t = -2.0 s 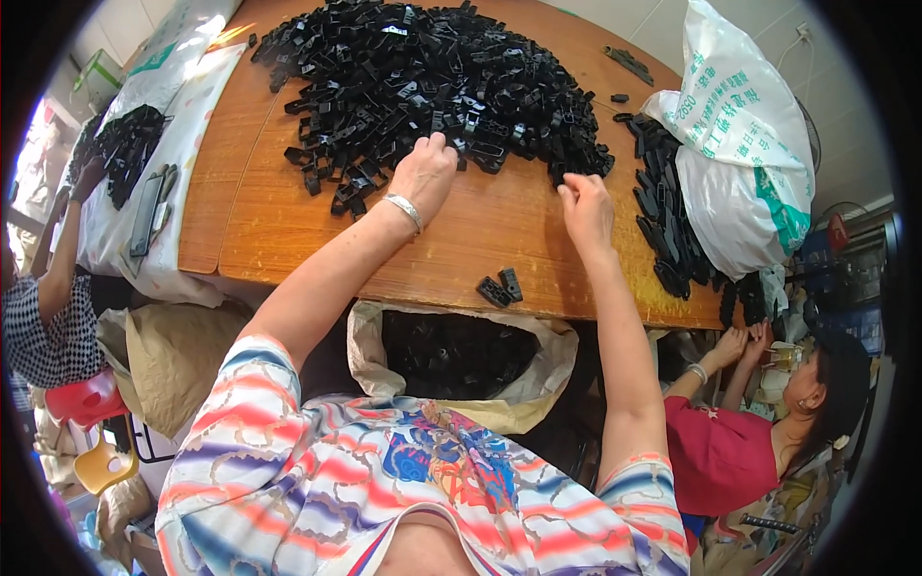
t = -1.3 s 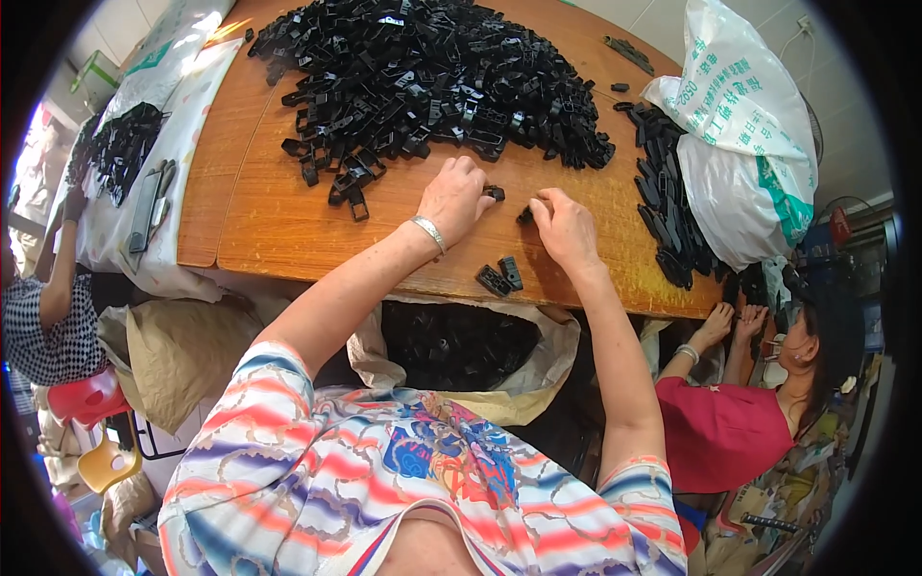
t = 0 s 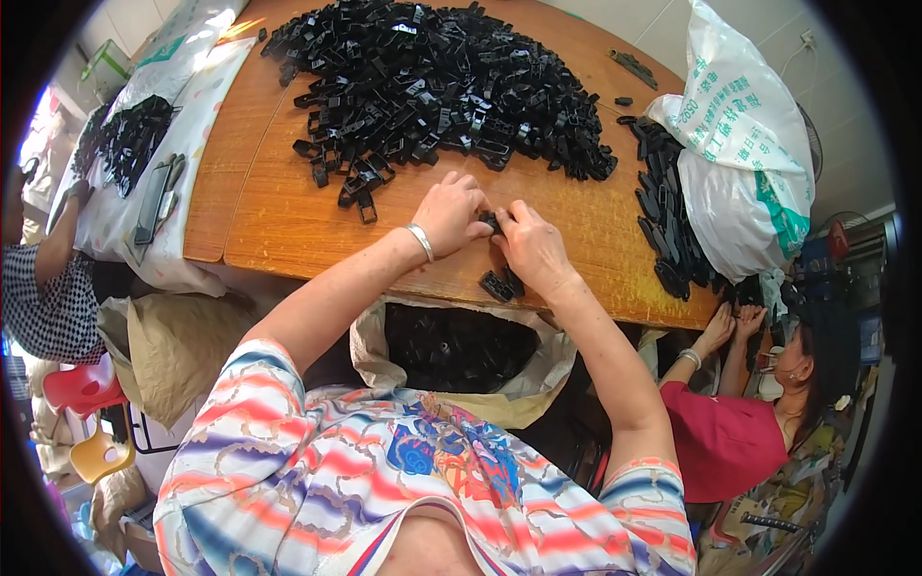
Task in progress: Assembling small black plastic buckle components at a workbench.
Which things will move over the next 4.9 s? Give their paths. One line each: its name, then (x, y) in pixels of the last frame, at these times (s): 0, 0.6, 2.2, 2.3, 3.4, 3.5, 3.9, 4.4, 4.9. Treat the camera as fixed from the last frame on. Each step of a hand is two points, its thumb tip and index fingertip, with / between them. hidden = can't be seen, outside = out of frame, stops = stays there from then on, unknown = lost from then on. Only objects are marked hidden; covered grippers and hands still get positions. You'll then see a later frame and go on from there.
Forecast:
black plastic buckle: (491, 222) (488, 259) stops
black plastic buckle: hidden (498, 160) (480, 210) (480, 211) (493, 241) stops
black plastic buckle frame: hidden hidden hidden hidden (468, 183) (474, 190) (481, 201) (488, 206) (486, 209)
black plastic buckle: hidden hidden hidden hidden (517, 198) (522, 202) (516, 209) (516, 219) (511, 200)
left hand: (483, 224)/(483, 207) (476, 153)/(480, 138) (475, 217)/(475, 201) (475, 218)/(475, 202) (465, 189)/(466, 172) (468, 193)/(468, 180) (476, 205)/(483, 200) (483, 198)/(502, 193) (479, 206)/(480, 189)
right hand: (499, 237)/(500, 215) (491, 164)/(499, 158) (505, 225)/(494, 210) (504, 226)/(494, 210) (507, 199)/(520, 186) (508, 200)/(522, 188) (526, 205)/(525, 192) (523, 217)/(515, 203) (512, 210)/(517, 194)

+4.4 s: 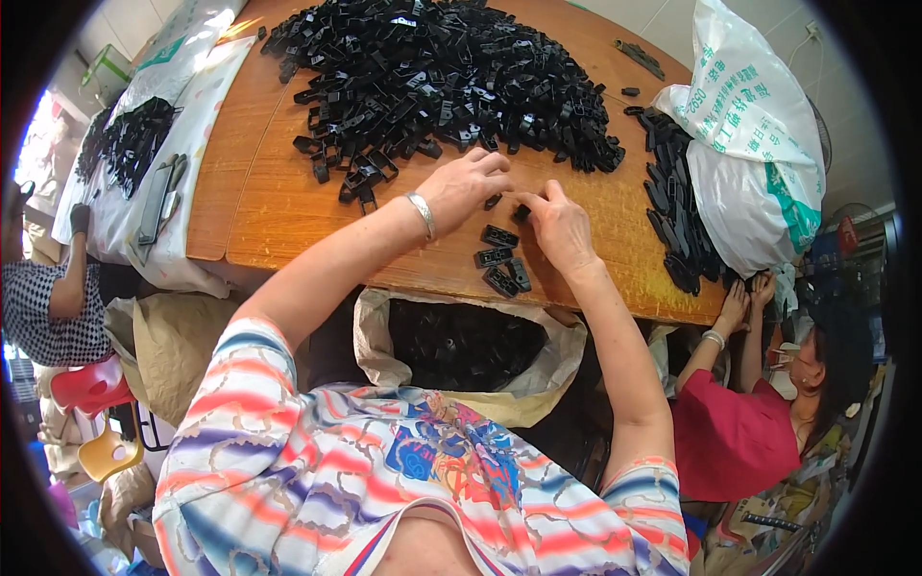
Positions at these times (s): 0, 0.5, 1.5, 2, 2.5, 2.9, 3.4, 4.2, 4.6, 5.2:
black plastic buckle: (521, 213) (516, 192) (477, 192) (501, 260) stops
black plastic buckle: hidden hidden hidden (483, 140) (513, 188) (498, 196) (525, 196) (526, 212) (511, 216) (499, 248)
black plastic buckle frame: hidden hidden hidden hidden hidden (477, 196) (510, 213) (516, 211) hidden hidden
black plastic buckle frame: hidden hidden hidden (464, 142) (487, 169) (490, 163) (490, 163) (490, 163) (490, 163) (503, 174)
left hand: (487, 192)/(507, 186) (483, 200)/(485, 183) (471, 198)/(475, 184) (445, 143)/(447, 137) (472, 185)/(477, 169) (476, 206)/(480, 184) (501, 233)/(495, 218) (505, 212)/(507, 198) (504, 218)/(505, 201) (492, 173)/(497, 167)
right hand: (529, 211)/(521, 197) (518, 204)/(522, 188) (492, 203)/(488, 182) (488, 152)/(493, 140) (507, 197)/(513, 181) (500, 202)/(502, 184) (522, 203)/(527, 189) (528, 219)/(529, 205) (519, 226)/(522, 211) (516, 146)/(523, 137)

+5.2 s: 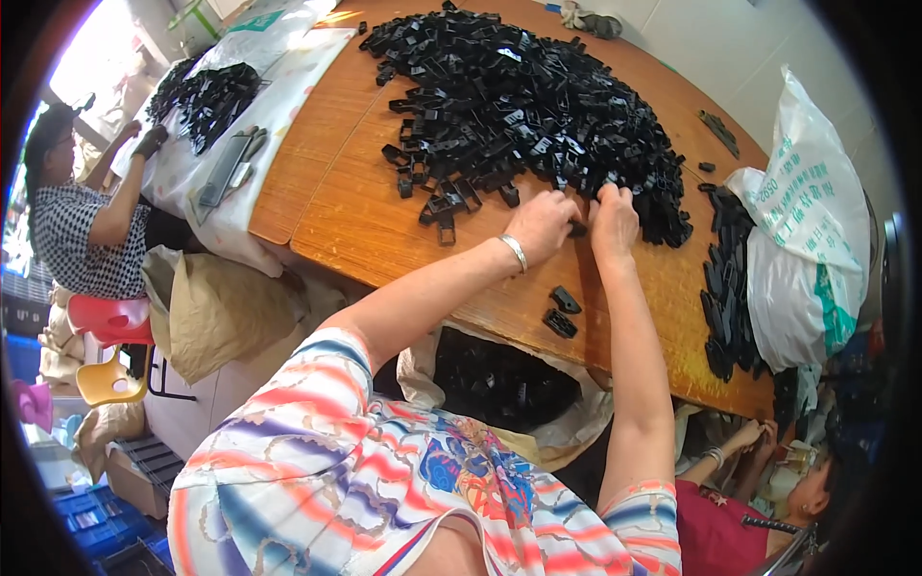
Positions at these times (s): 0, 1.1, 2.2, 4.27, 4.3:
black plastic buckle: hidden (582, 243) (565, 294) stops
black plastic buckle: hidden hidden (589, 201) (568, 280) (568, 280)
left hand: (566, 224)/(572, 218) (554, 242)/(557, 225) (557, 181)/(561, 178) (552, 221)/(548, 209) (552, 206)/(546, 194)
right hand: (592, 201)/(600, 194) (581, 252)/(585, 233) (587, 211)/(590, 196) (573, 245)/(582, 244) (583, 236)/(589, 232)

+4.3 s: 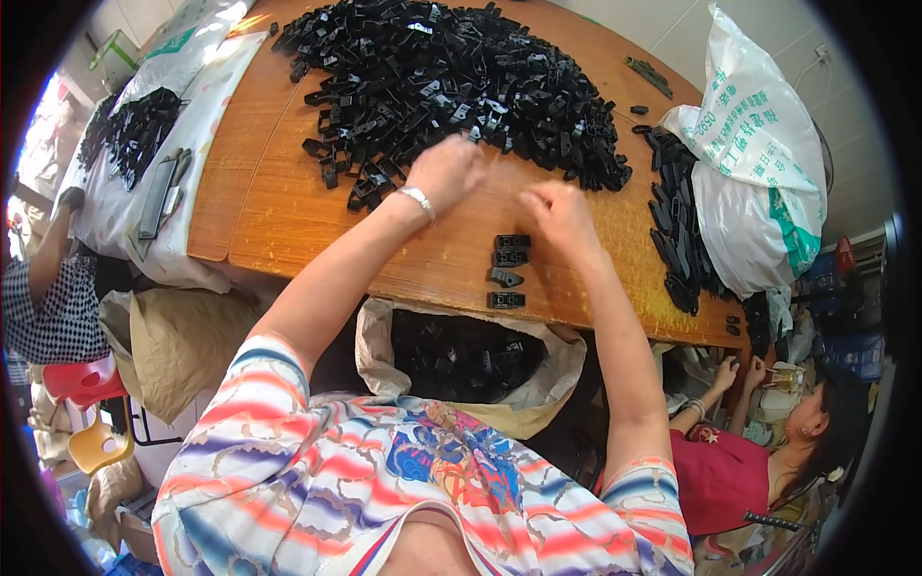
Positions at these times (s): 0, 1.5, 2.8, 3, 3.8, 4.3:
black plastic buckle: hidden (492, 196) (513, 230) (513, 230) (513, 230) (517, 250)
black plastic buckle: hidden hidden (520, 185) (527, 185) (486, 191) (512, 230)
left hand: (485, 173)/(477, 162) (485, 205)/(484, 188) (491, 193)/(497, 186) (486, 200)/(493, 187) (479, 196)/(476, 180) (499, 229)/(505, 217)
right hand: (520, 197)/(526, 193) (510, 207)/(498, 186) (517, 195)/(528, 179) (522, 194)/(530, 181) (504, 202)/(496, 187) (538, 237)/(519, 221)

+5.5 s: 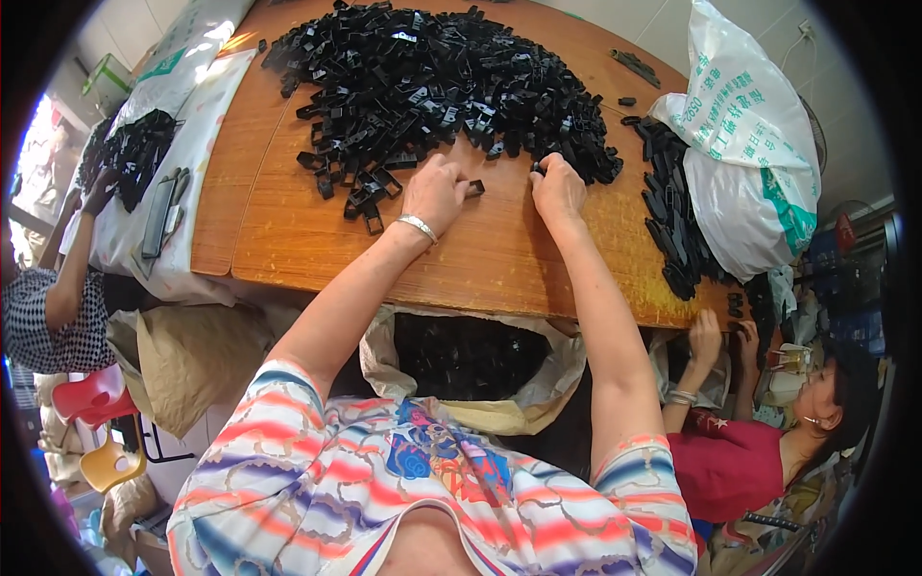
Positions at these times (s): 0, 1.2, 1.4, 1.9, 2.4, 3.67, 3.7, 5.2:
black plastic buckle frame: (473, 189) (467, 217) (474, 234) hidden hidden hidden hidden hidden
black plastic buckle: (539, 170) (472, 219) (480, 238) hidden hidden hidden hidden hidden
black plastic buckle frame: hidden hidden hidden hidden (488, 166) (476, 215) (476, 215) hidden
black plastic buckle: hidden hidden hidden hidden (513, 179) (494, 216) (492, 214) hidden
left hand: (464, 180)/(460, 181) (470, 227)/(469, 210) (465, 233)/(475, 223) (482, 148)/(503, 132) (474, 165)/(493, 139) (472, 222)/(470, 206) (472, 223)/(471, 206) (483, 202)/(487, 190)
right hand: (533, 174)/(544, 164) (485, 234)/(478, 214) (494, 252)/(489, 231) (511, 242)/(510, 227) (523, 187)/(520, 170) (504, 226)/(502, 204) (500, 223)/(498, 202) (517, 175)/(515, 158)

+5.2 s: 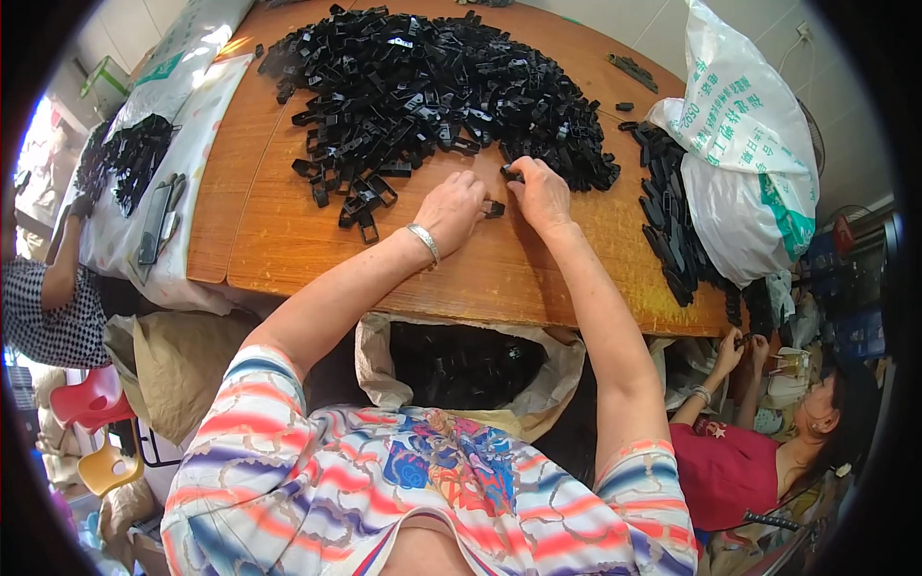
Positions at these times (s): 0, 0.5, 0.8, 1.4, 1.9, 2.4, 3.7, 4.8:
black plastic buckle frame: (494, 209) (491, 227) (482, 221) hidden hidden hidden hidden hidden
black plastic buckle: (511, 174) (514, 216) (497, 219) (486, 220) (479, 315) hidden hidden hidden
black plastic buckle frame: hidden hidden hidden hidden hidden (490, 193) (471, 221) hidden
black plastic buckle: hidden hidden hidden hidden hidden (512, 155) (485, 222) hidden
left hand: (479, 211)/(483, 198) (479, 234)/(480, 219) (476, 225)/(476, 207) (476, 226)/(475, 208) (460, 176)/(479, 163) (471, 188)/(478, 183) (466, 227)/(465, 212) (378, 228)/(381, 191)
right hand: (513, 183)/(511, 165) (519, 224)/(521, 212) (506, 230)/(509, 217) (498, 237)/(495, 204) (486, 328)/(480, 303) (511, 167)/(516, 151) (487, 230)/(485, 215) (454, 358)/(452, 341)

